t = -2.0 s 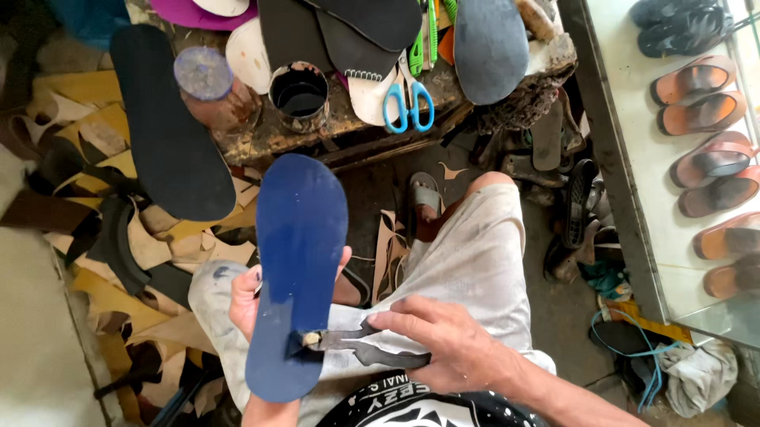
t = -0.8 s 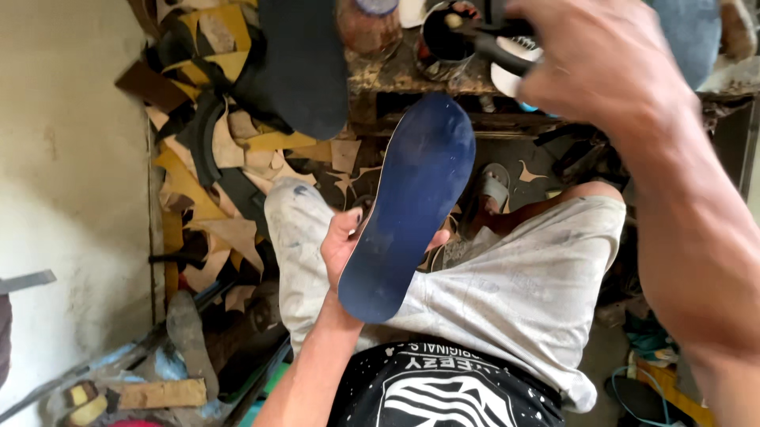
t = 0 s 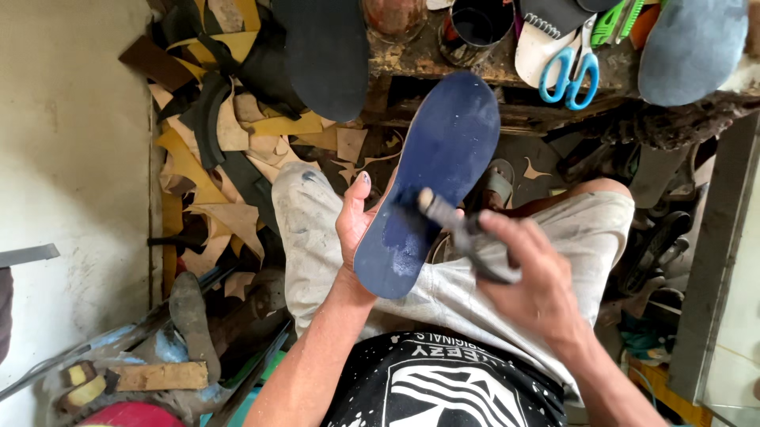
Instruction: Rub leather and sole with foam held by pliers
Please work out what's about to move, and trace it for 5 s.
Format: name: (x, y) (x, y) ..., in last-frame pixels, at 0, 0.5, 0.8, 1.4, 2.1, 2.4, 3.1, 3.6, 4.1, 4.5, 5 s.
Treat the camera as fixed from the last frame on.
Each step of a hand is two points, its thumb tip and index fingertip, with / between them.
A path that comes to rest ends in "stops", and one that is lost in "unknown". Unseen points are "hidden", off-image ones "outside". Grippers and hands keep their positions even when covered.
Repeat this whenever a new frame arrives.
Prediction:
navy blue shoe sole: (427, 184) (431, 185) (437, 182) (430, 168) (417, 166) (419, 163) (423, 166) (424, 189) (410, 230) stops
pliers with foam pad: (465, 232) (452, 231) (459, 222) (430, 274) (425, 289) (441, 290) (474, 259) (467, 240) (518, 185) (485, 270) (528, 261)
left hand: (369, 174)/(429, 159) (373, 174)/(424, 185) (375, 168)/(449, 170) (399, 172)/(426, 166) (397, 171)/(423, 166) (391, 166)/(431, 155) (396, 169)/(445, 161) (394, 197)/(374, 226) (379, 230)/(417, 213) (374, 224)/(399, 243) (377, 229)/(410, 232)
right hand: (476, 270)/(488, 215) (469, 268)/(474, 214) (474, 262)/(491, 205) (452, 308)/(456, 248) (451, 321)/(444, 268) (465, 325)/(461, 267) (484, 292)/(495, 245) (485, 280)/(491, 224) (528, 222)/(554, 169) (499, 308)/(510, 253) (534, 287)/(547, 239)

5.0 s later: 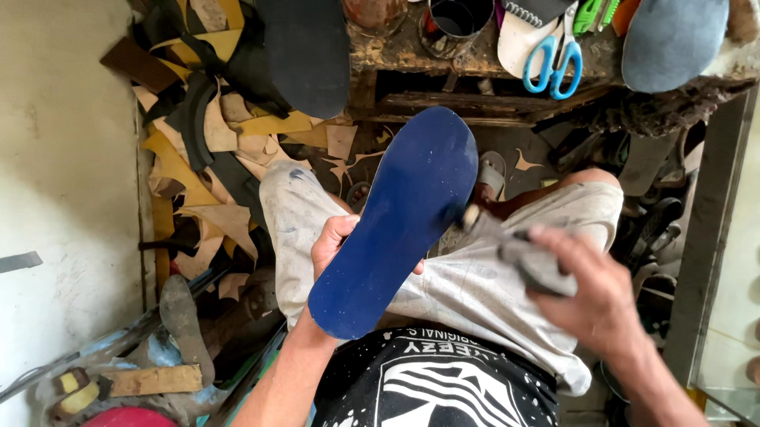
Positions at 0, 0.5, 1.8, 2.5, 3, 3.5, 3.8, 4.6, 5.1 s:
navy blue shoe sole: (394, 222) (399, 238) outside outside outside outside outside outside outside
pliers with foam pad: (517, 249) (535, 183) (646, 167) (642, 166) (637, 158) (635, 156) (635, 154) (629, 153) (622, 149)
left hand: (363, 223)/(397, 224) (366, 239)/(378, 241) outside outside outside (596, 47)/(615, 20) (602, 28)/(616, 14) (473, 114)/(478, 103) (469, 41)/outside
right hand: (524, 275)/(535, 227) (554, 223)/(572, 165) (618, 198)/(672, 171) (615, 196)/(667, 170) (610, 190)/(661, 162) (608, 188)/(660, 160) (604, 186)/(659, 160) (599, 186)/(657, 157) (592, 183)/(652, 151)

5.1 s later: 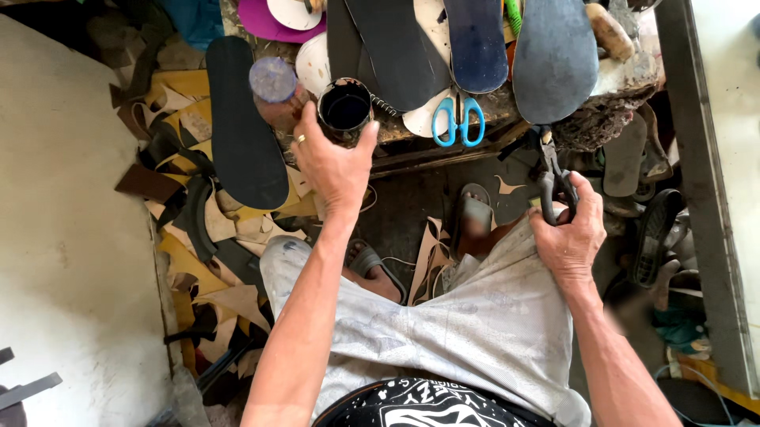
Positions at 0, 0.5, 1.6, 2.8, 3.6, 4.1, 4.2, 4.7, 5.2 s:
pliers with foam pad: (553, 176) (551, 176) (549, 172) (553, 196) (550, 184) stops
tin can of dark dye: (344, 110) (343, 116) (333, 259) (340, 290) (348, 275) (347, 278) (348, 278) (348, 276) (345, 269)
left hand: (374, 125)/(310, 104) (374, 123)/(318, 105) (363, 265)/(315, 241) (369, 296)/(329, 265) (375, 282)/(334, 253) (374, 284)/(333, 254) (375, 285)/(334, 254) (375, 284)/(333, 253) (374, 275)/(332, 245)
right hand: (538, 211)/(578, 173) (540, 211)/(574, 173) (536, 209)/(569, 171) (539, 231)/(573, 198) (537, 220)/(569, 184) stops

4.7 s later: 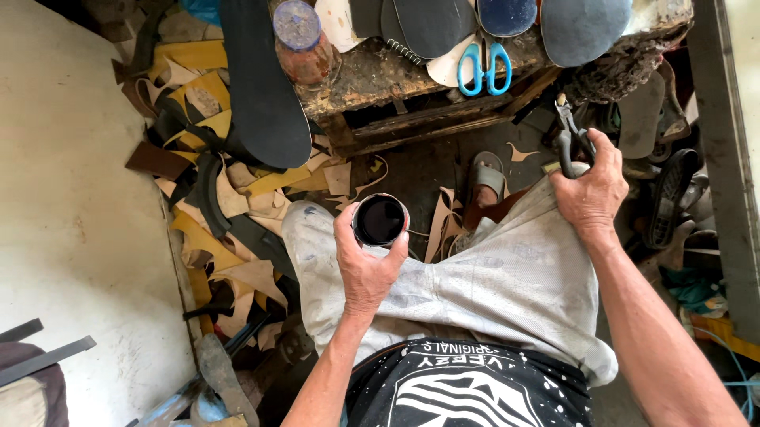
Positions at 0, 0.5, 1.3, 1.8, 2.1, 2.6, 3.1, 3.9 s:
tin can of dark dye: (380, 222) (379, 213) (370, 69) (367, 57) (367, 66) stops
stitched black leather piece: (401, 36) (401, 36) (401, 36) (401, 36) (401, 36) (401, 26) outside outside
left hand: (402, 236)/(359, 206) (402, 226)/(359, 197) (395, 82)/(347, 52) (388, 74)/(332, 46) (403, 107)/(387, 84) (441, 76)/(433, 53) (455, 36)/(433, 9) (435, 7)/(438, 21)

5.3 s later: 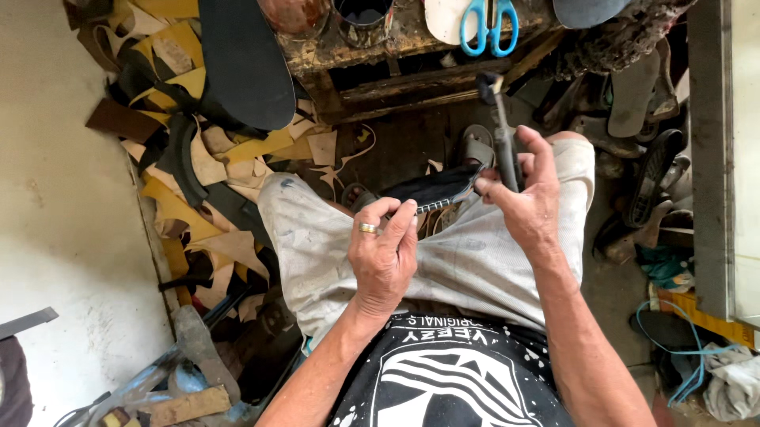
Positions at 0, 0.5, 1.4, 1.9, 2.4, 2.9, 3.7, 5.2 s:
pliers with foam pad: (505, 140) (465, 155) (458, 160) (481, 152) (454, 214) (442, 215) (437, 232) (454, 209)
stitched black leather piece: (433, 192) (415, 200) (403, 224) (380, 201) (341, 176) (338, 164) (349, 172) (366, 171)
left hand: (411, 216)/(415, 203) (409, 227)/(413, 214) (400, 213)/(421, 204) (385, 212)/(382, 189) (378, 198)/(358, 176) (371, 190)/(353, 172) (371, 195)/(362, 178) (382, 202)/(378, 174)
right hand: (481, 182)/(523, 131) (447, 212)/(476, 146) (444, 220)/(463, 153) (458, 205)/(500, 141) (466, 251)/(471, 197) (468, 251)/(457, 201) (485, 264)/(452, 223) (514, 250)/(473, 183)

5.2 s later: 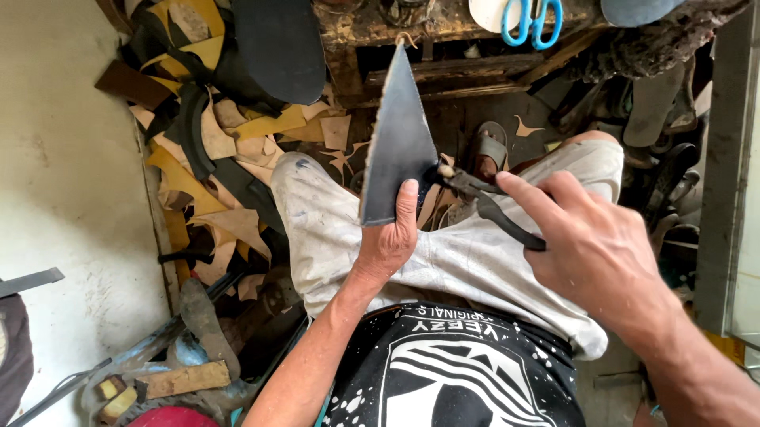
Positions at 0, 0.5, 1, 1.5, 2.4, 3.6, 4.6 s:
pliers with foam pad: (484, 198) (475, 200) (461, 218) (479, 207) (492, 195) (467, 212) (485, 211)
stitched black leather piece: (400, 152) (406, 176) (422, 179) (427, 189) (439, 203) stops
left hand: (412, 185)/(407, 157) (373, 160)/(400, 153) (386, 165)/(416, 167) (385, 166)/(420, 161) (423, 211)/(430, 222) (425, 208)/(412, 222) (431, 212)/(426, 225)
right hand: (543, 244)/(507, 173) (497, 242)/(508, 184) (482, 260)/(484, 201) (500, 250)/(505, 192) (512, 246)/(512, 181) (505, 264)/(491, 193) (512, 269)/(513, 197)

